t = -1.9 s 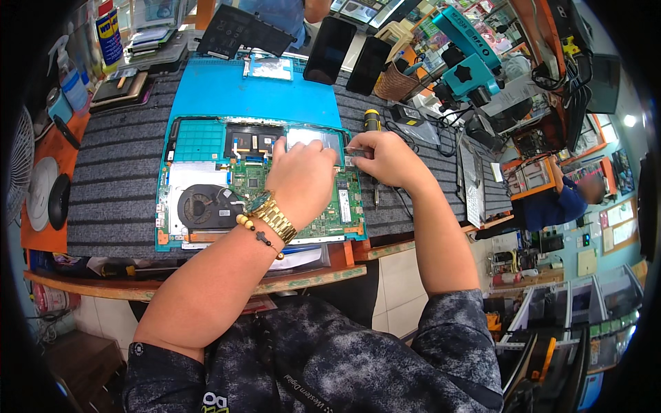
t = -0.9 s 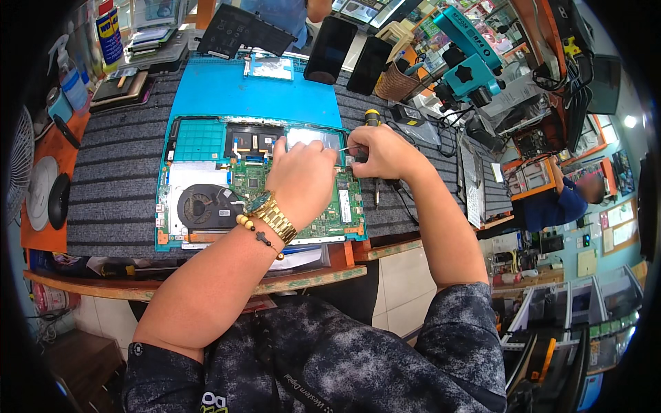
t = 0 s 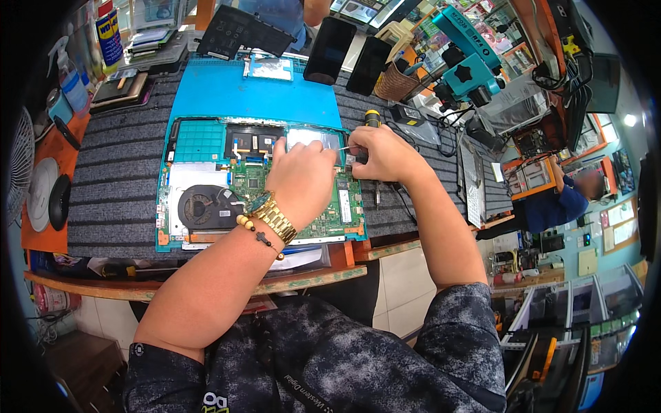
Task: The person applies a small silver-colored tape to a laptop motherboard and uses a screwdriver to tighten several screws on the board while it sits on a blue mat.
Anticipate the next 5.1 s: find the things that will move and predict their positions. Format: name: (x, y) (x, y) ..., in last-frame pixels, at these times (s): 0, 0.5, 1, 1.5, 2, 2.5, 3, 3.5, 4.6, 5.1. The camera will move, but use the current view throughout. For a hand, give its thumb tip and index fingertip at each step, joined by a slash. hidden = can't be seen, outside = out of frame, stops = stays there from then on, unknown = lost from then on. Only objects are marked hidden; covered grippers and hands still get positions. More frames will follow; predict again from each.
small dark-handled screwdriver: (357, 151) (358, 150) (358, 151) (361, 151) (362, 151) (359, 150) (363, 138) hidden (385, 115) (377, 122)
small silver wireless card: (349, 161) (349, 161) (349, 161) (349, 161) (350, 159) (350, 159) (358, 143) (342, 93) stops
left hand: (329, 170)/(325, 170) (329, 170)/(324, 171) (329, 171)/(324, 171) (329, 171)/(324, 171) (328, 170)/(324, 170) (329, 170)/(324, 171) (328, 169)/(324, 170) (327, 170)/(320, 172) (329, 103)/(320, 100) (327, 90)/(325, 87)
right hand: (357, 168)/(360, 154) (355, 165)/(357, 149) (354, 166)/(355, 150) (356, 166)/(355, 151) (357, 166)/(358, 151) (356, 165)/(355, 147) (360, 146)/(361, 137) (344, 93)/(348, 91) (385, 120)/(386, 112) (377, 130)/(375, 119)

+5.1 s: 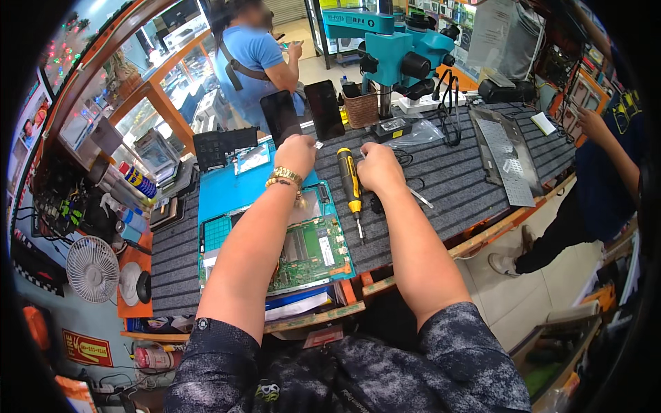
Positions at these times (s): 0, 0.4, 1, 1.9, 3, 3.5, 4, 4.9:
yellow and black electric screwdriver: (350, 183) (350, 183) (350, 183) (350, 183) (364, 160) (398, 127) (287, 143) (264, 179)
left hand: (313, 148)/(312, 146) (249, 174)/(246, 173) (208, 214)/(207, 214) (209, 217)/(207, 216) (200, 215)/(200, 211) (208, 241)/(204, 252) (211, 260)/(203, 263) (246, 241)/(239, 238)
right hand: (365, 161)/(364, 150) (370, 161)/(372, 149) (375, 143)/(387, 138) (330, 219)/(330, 213) (353, 169)/(375, 159) (389, 105)/(374, 116) (269, 115)/(266, 128) (246, 163)/(255, 162)

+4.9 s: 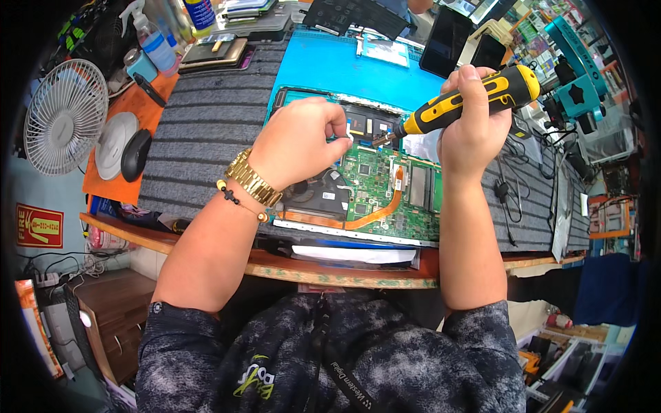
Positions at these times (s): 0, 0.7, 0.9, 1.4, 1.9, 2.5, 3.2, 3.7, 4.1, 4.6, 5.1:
yellow and black electric screwdriver: (465, 102) (472, 103) (471, 103) (465, 108) (462, 118) (413, 138) (322, 171) (314, 174) (323, 175) (350, 164) (463, 132)
left hand: (345, 143)/(334, 134) (329, 144)/(330, 140) (330, 145)/(331, 142) (334, 144)/(333, 139) (333, 142)/(330, 136) (331, 123)/(326, 118) (290, 81)/(288, 80) (294, 77)/(288, 76) (296, 81)/(291, 79) (304, 90)/(299, 86) (352, 195)/(354, 182)
right hand: (466, 70)/(465, 76) (463, 69)/(460, 77) (462, 70)/(460, 76) (450, 74)/(451, 76) (448, 90)/(450, 80) (396, 131)/(406, 114) (359, 177)/(374, 138) (361, 172)/(380, 140) (364, 174)/(383, 141) (370, 167)/(392, 131) (505, 102)/(486, 89)

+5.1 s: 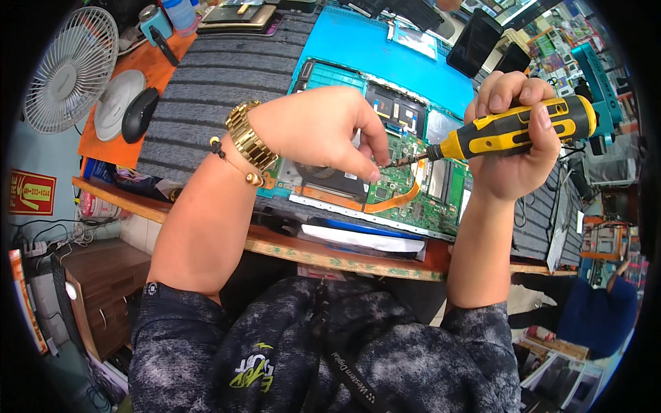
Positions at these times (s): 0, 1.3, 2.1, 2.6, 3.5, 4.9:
yellow and black electric screwdriver: (506, 131) (524, 220) (522, 228) (522, 226) (517, 243) (547, 242)
left hand: (376, 178)/(377, 165) (365, 97)/(348, 98) (366, 101)/(349, 100) (366, 100)/(349, 99) (372, 108)/(362, 104) (433, 220)/(435, 211)
right hand: (541, 112)/(525, 96) (521, 213)/(527, 194) (515, 220)/(529, 202) (516, 218)/(530, 201) (488, 237)/(512, 219) (566, 238)/(568, 216)

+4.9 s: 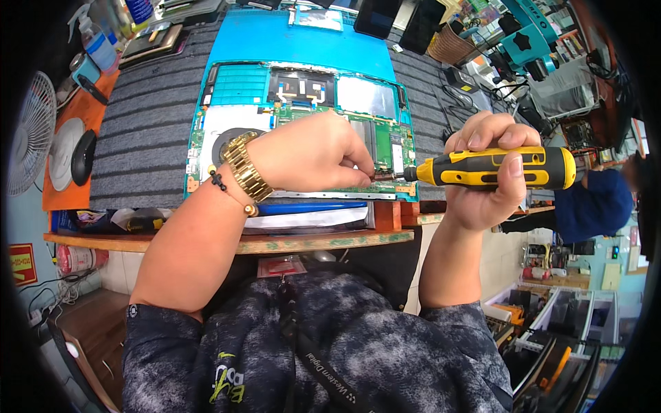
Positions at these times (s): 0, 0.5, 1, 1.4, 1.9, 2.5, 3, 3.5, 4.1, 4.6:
yellow and black electric screwdriver: (490, 169) (503, 171) (500, 151) (492, 147) (486, 136) (487, 138) (486, 138) (509, 147) (478, 95) (455, 83)
left hand: (363, 182)/(364, 173) (359, 146)/(353, 147) (344, 111)/(335, 114) (343, 114)/(335, 112) (344, 116)/(335, 115) (318, 55)/(314, 67) (347, 104)/(340, 103) (365, 130)/(370, 123) (350, 97)/(341, 100) (345, 94)/(339, 96)
right hand: (510, 159)/(507, 136) (501, 151)/(508, 145) (498, 131)/(505, 128) (487, 127)/(495, 125) (465, 117)/(480, 114) (469, 120)/(482, 117) (470, 121)/(485, 117) (535, 130)/(522, 123) (486, 68)/(486, 73) (449, 58)/(454, 62)

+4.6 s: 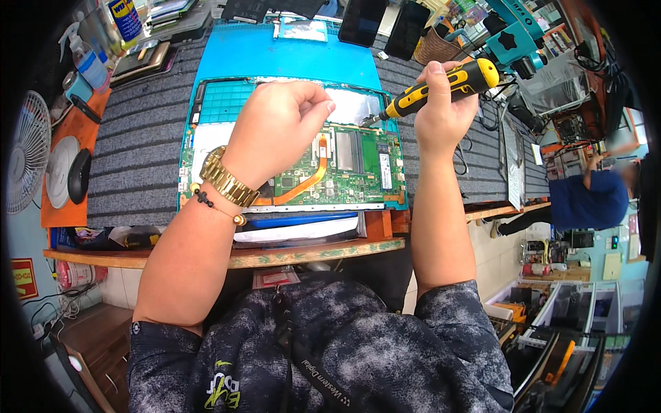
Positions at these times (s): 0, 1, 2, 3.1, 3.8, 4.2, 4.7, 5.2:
yellow and black electric screwdriver: (439, 89) (436, 87) (423, 72) (454, 74) (441, 81) (425, 74) (423, 73) (428, 76)
left hand: (329, 106)/(324, 108) (329, 109)/(324, 112) (317, 83)/(308, 101) (331, 108)/(329, 107) (276, 72)/(267, 74) (253, 38)/(250, 36) (253, 24)/(248, 23) (214, 68)/(210, 73)
right hand: (432, 64)/(438, 67) (418, 68)/(427, 65) (396, 56)/(406, 55) (470, 48)/(461, 46) (459, 62)/(447, 64) (439, 54)/(431, 59) (435, 53)/(429, 60) (444, 56)/(434, 61)

